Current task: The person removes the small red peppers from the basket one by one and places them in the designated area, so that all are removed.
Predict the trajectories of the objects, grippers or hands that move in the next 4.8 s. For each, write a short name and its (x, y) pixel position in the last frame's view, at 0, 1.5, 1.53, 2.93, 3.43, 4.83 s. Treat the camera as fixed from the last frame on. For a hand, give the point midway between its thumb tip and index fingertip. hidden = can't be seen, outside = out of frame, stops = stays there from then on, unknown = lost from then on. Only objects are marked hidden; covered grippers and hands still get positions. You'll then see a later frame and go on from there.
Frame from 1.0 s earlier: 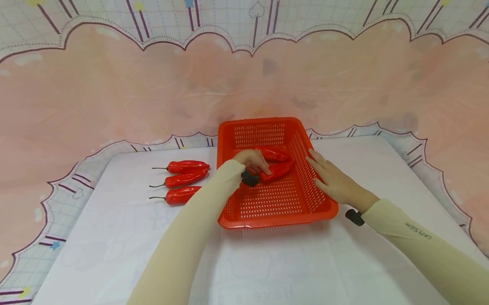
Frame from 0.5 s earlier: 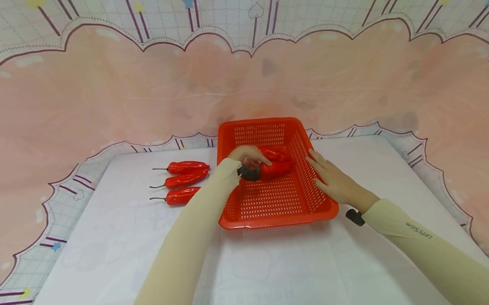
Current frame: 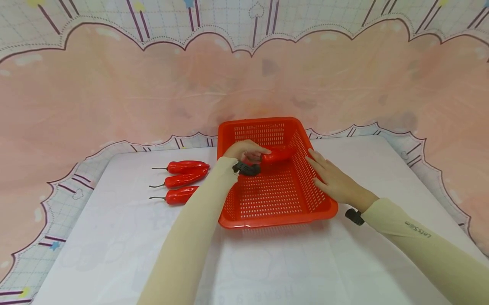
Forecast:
red chili pepper: (277, 155) (248, 138) (247, 138) (186, 163) (180, 178) (189, 197)
left hand: (261, 154) (231, 140) (229, 140) (166, 167) (162, 178) (174, 197)

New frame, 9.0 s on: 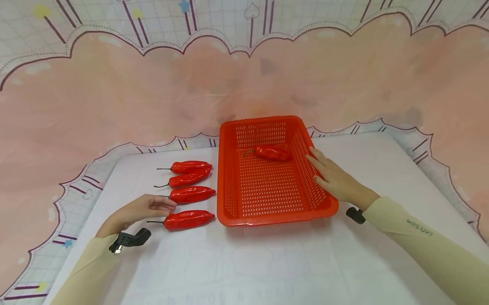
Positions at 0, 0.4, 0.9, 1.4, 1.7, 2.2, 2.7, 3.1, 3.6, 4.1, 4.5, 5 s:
left hand: (169, 210) (163, 196) (167, 174) (188, 153) (202, 142) (225, 135) (239, 138) (250, 141) (256, 139) (260, 143) (260, 148) (259, 155)

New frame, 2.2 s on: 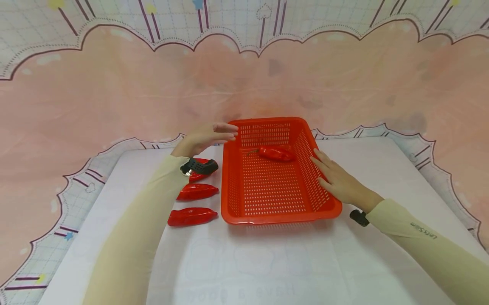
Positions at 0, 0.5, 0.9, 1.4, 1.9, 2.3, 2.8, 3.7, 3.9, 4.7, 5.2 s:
left hand: (231, 134) (245, 137) (255, 141) (261, 139) (264, 143) (264, 148) (261, 155) (260, 156) (261, 157) (258, 151) (250, 146)

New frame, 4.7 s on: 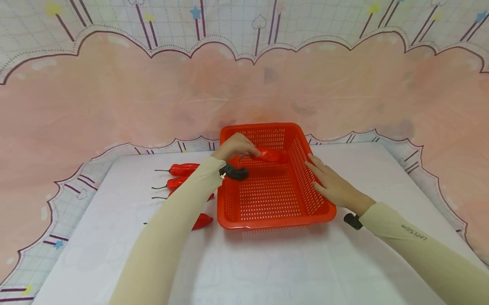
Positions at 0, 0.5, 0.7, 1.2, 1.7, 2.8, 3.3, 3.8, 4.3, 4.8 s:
red chili pepper: (272, 156) (266, 153) (262, 152) (244, 153) (228, 156) (195, 170) (167, 174) (143, 190) (134, 206) (128, 211)
left hand: (254, 156) (245, 151) (240, 150) (223, 153) (206, 156) (175, 169) (143, 176) (122, 193) (112, 207) (105, 213)

